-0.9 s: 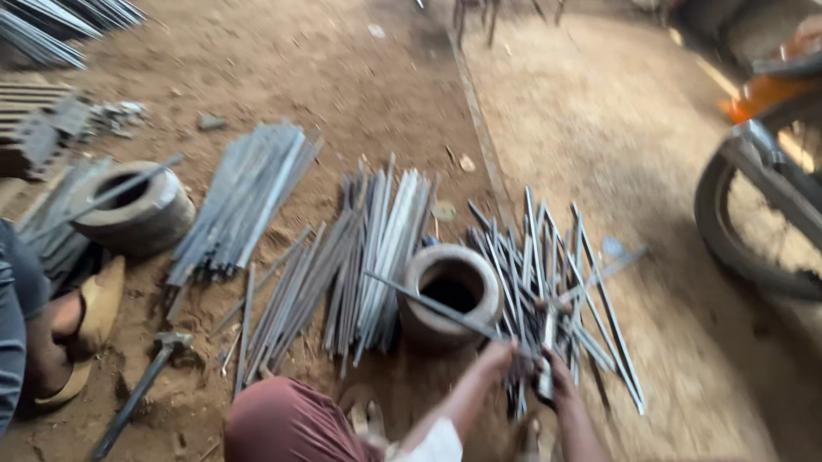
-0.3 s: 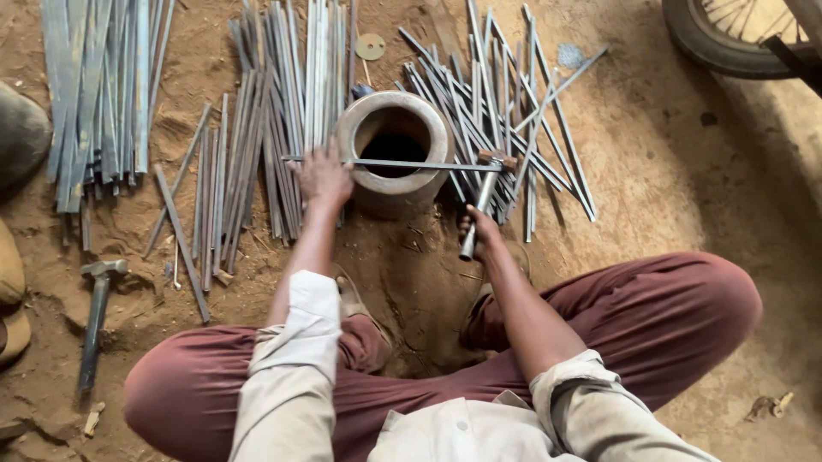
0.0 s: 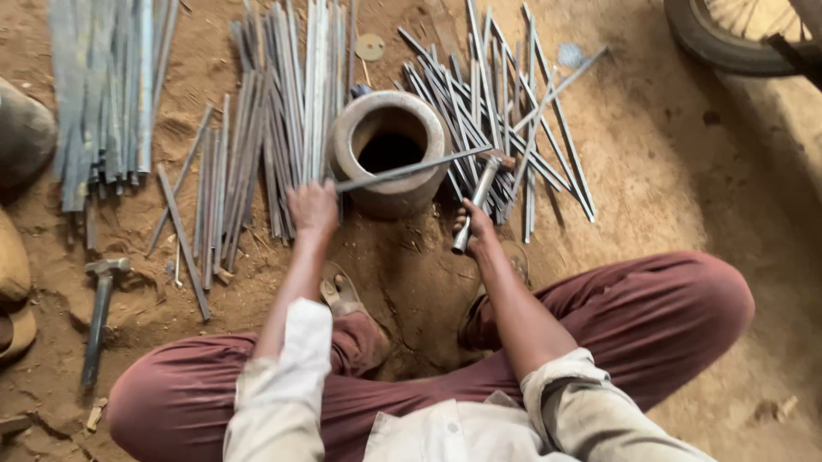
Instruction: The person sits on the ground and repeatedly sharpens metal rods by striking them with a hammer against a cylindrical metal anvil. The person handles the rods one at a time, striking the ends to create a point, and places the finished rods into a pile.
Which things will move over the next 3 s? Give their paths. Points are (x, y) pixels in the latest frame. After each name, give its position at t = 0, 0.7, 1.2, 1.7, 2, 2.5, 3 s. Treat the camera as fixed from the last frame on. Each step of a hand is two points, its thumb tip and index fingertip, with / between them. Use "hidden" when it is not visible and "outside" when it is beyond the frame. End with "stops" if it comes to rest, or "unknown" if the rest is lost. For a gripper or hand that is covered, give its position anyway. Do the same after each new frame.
thin gray metal rod: (392, 173) (403, 206) (406, 209) (411, 201) (410, 201) (410, 194) (406, 194)
hammer with shiny metal handle: (479, 196) (506, 142) (412, 139) (461, 52) (432, 130) (441, 144) (441, 141)
left hand: (331, 193)/(329, 191) (420, 261)/(409, 265) (426, 259)/(416, 262) (435, 263)/(420, 263) (434, 262)/(418, 259) (433, 242)/(433, 250) (426, 241)/(425, 236)
right hand: (466, 197)/(465, 206) (487, 161)/(488, 169) (422, 149)/(426, 156) (442, 95)/(445, 97) (428, 151)/(441, 153) (441, 177)/(452, 178) (431, 164)/(444, 155)

